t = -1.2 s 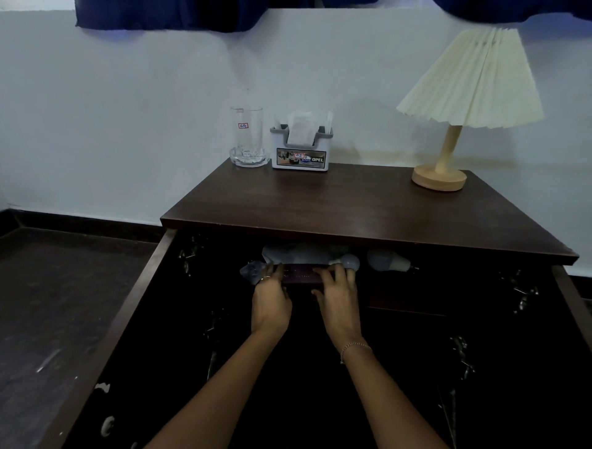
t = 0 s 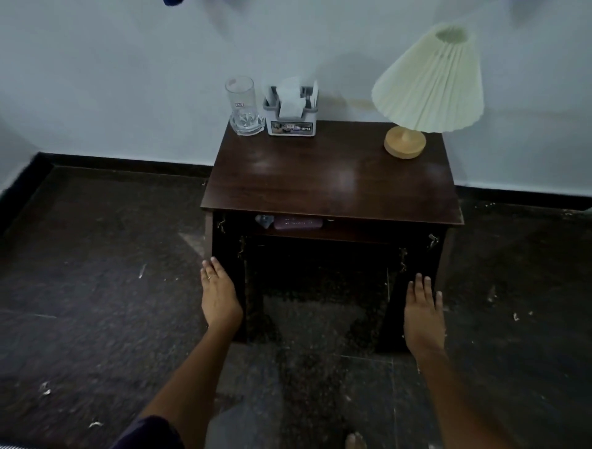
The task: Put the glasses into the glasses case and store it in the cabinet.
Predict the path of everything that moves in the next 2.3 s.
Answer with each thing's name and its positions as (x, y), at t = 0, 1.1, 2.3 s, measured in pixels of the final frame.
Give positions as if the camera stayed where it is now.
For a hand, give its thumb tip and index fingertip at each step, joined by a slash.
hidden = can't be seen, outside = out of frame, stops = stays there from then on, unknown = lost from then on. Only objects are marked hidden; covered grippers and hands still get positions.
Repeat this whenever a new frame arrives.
dark wooden cabinet door: (222, 282) (253, 259) (269, 238)
dark wooden cabinet door: (427, 292) (395, 266) (393, 248)
left hand: (227, 301)/(208, 259) (283, 260)/(284, 280) (305, 248)/(299, 239)
right hand: (417, 309)/(420, 275) (368, 259)/(356, 282) (343, 248)/(352, 242)

